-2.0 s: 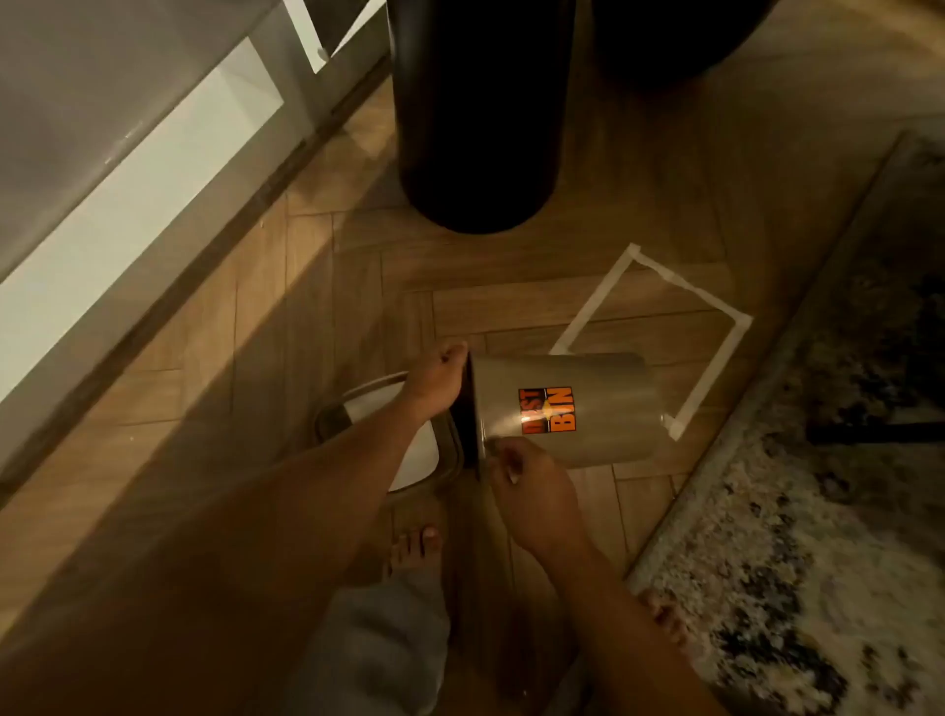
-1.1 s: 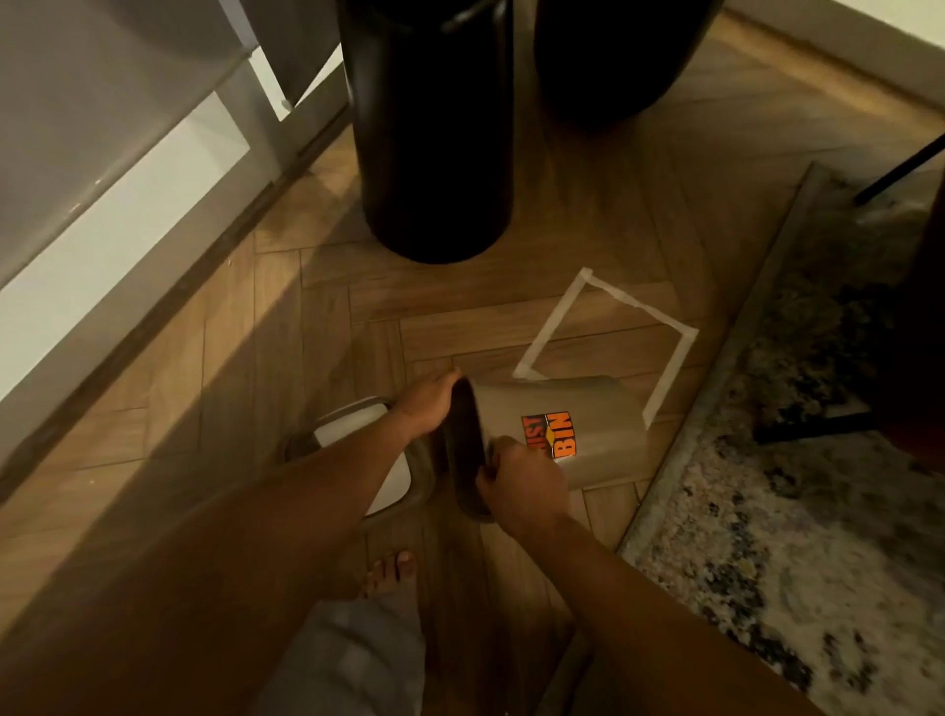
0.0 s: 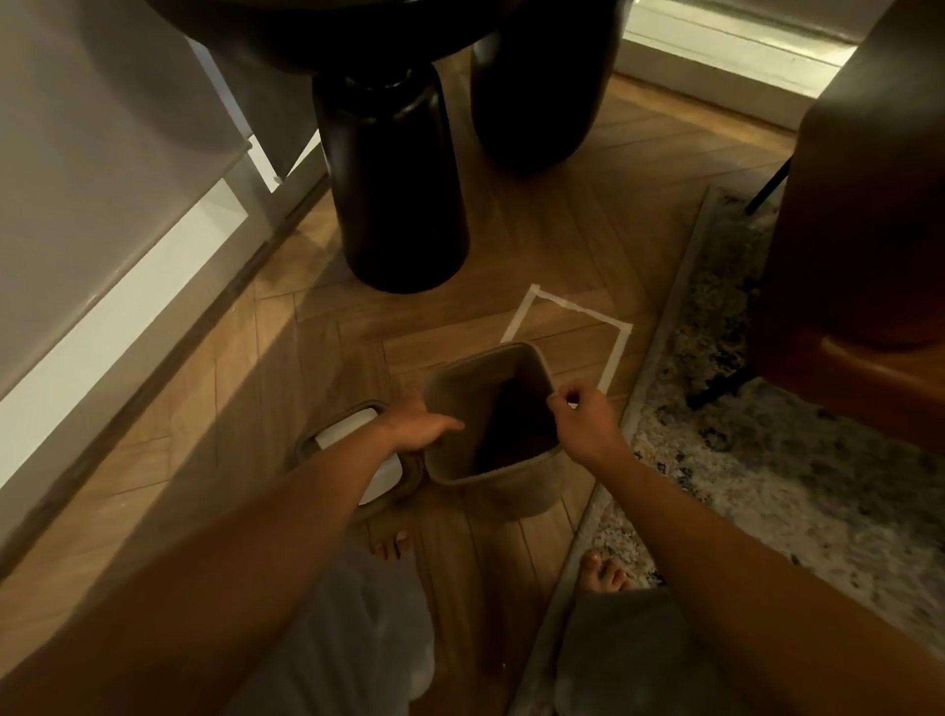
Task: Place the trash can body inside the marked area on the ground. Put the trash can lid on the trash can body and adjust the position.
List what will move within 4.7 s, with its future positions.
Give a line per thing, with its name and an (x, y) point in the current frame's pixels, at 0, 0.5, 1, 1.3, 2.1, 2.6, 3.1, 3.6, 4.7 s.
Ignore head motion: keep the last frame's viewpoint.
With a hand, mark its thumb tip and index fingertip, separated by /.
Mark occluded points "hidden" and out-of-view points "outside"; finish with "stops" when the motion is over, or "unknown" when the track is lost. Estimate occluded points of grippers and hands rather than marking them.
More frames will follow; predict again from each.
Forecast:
beige trash can body: (496, 425) (522, 403) (524, 422) (524, 432) (531, 444) stops
trash can lid with white swing flap: (359, 455) (359, 455) (359, 455) (359, 455) (359, 455) (355, 455) (359, 458) (355, 467) (351, 422)
left hand: (464, 421)/(440, 394) (497, 452)/(479, 357) (491, 473)/(479, 368) (485, 484)/(482, 381) (416, 416)/(402, 391) (314, 428)/(311, 433) (299, 445)/(303, 447) (303, 451)/(307, 450) (317, 394)/(304, 376)
right hand: (554, 394)/(551, 400) (539, 442)/(572, 384) (540, 488)/(580, 398) (537, 505)/(593, 415) (494, 400)/(514, 394) (423, 362)/(429, 357) (368, 410)/(381, 413) (359, 429)/(389, 424) (313, 486)/(319, 459)

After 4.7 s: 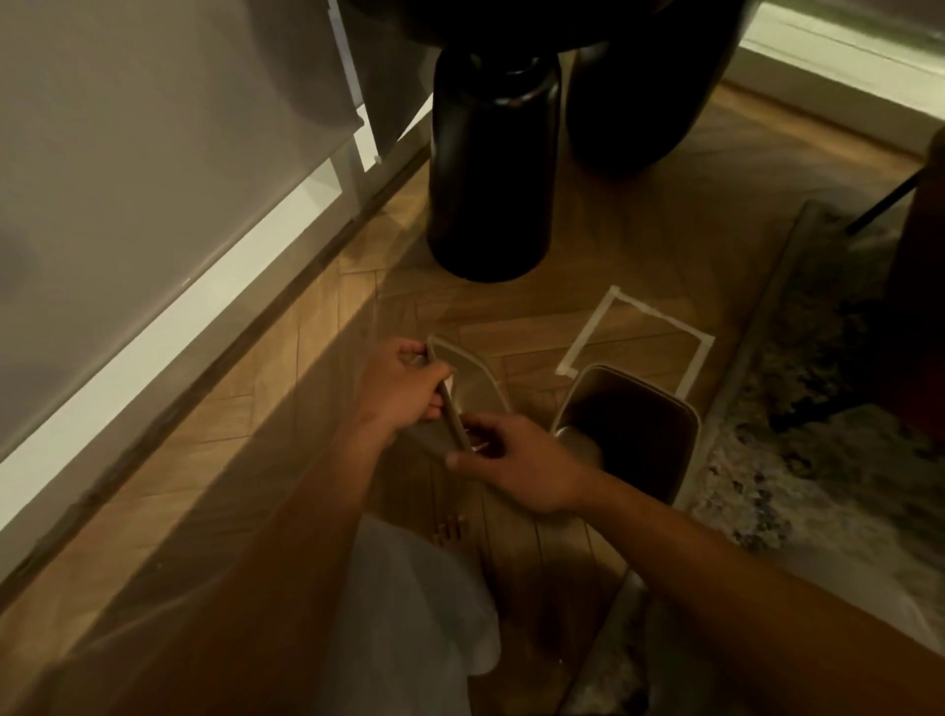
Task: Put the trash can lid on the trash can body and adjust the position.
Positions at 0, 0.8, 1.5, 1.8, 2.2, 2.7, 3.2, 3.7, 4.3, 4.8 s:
trash can lid with white swing flap: (461, 399) (607, 405) (640, 369) (630, 372) (645, 376) (645, 399) (646, 423) (641, 430) (639, 430) (649, 435)
left hand: (444, 366)/(430, 348) (545, 348)/(521, 379) (578, 348)/(561, 365) (572, 355)/(557, 369) (595, 358)/(571, 350) (606, 388)/(587, 364) (601, 413)/(579, 367) (591, 429)/(577, 382) (589, 430)/(577, 385) (605, 425)/(583, 372)
right hand: (449, 453)/(446, 429) (652, 364)/(637, 346) (709, 367)/(688, 356) (702, 386)/(681, 371) (686, 377)/(685, 374) (675, 429)/(683, 407) (671, 456)/(681, 458) (668, 463)/(685, 478) (667, 468)/(675, 472) (668, 470)/(709, 409)

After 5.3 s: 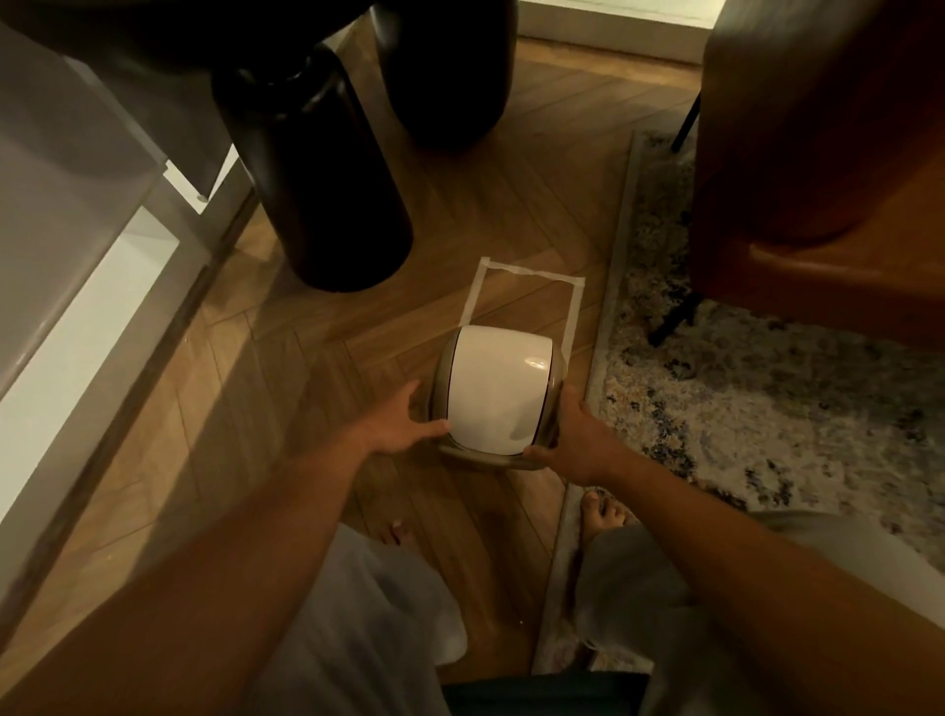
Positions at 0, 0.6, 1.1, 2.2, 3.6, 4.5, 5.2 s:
beige trash can body: (492, 458) (499, 401) (508, 359) (530, 335) (548, 247) (548, 257) (544, 254)
trash can lid with white swing flap: (498, 391) (500, 359) (508, 326) (526, 305) (545, 210) (542, 228) (543, 223)
left hand: (453, 423)/(420, 377) (478, 408)/(448, 352) (479, 372)/(455, 322) (497, 352)/(464, 302) (512, 256)/(495, 223) (510, 275)/(487, 223) (508, 270)/(494, 232)
right hand: (522, 452)/(555, 379) (519, 433)/(558, 357) (525, 397)/(569, 330) (546, 375)/(575, 300) (570, 257)/(590, 214) (564, 280)/(588, 235) (558, 279)/(582, 235)

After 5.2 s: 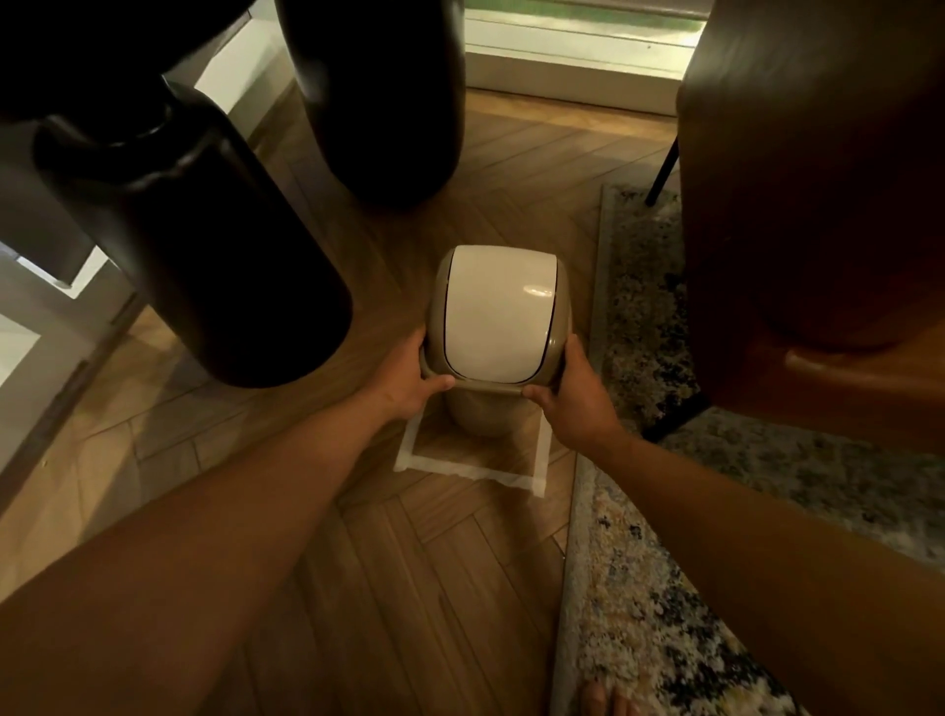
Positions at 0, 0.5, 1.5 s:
left hand: (456, 380)/(435, 326) (456, 366)/(435, 313) (451, 361)/(436, 320)

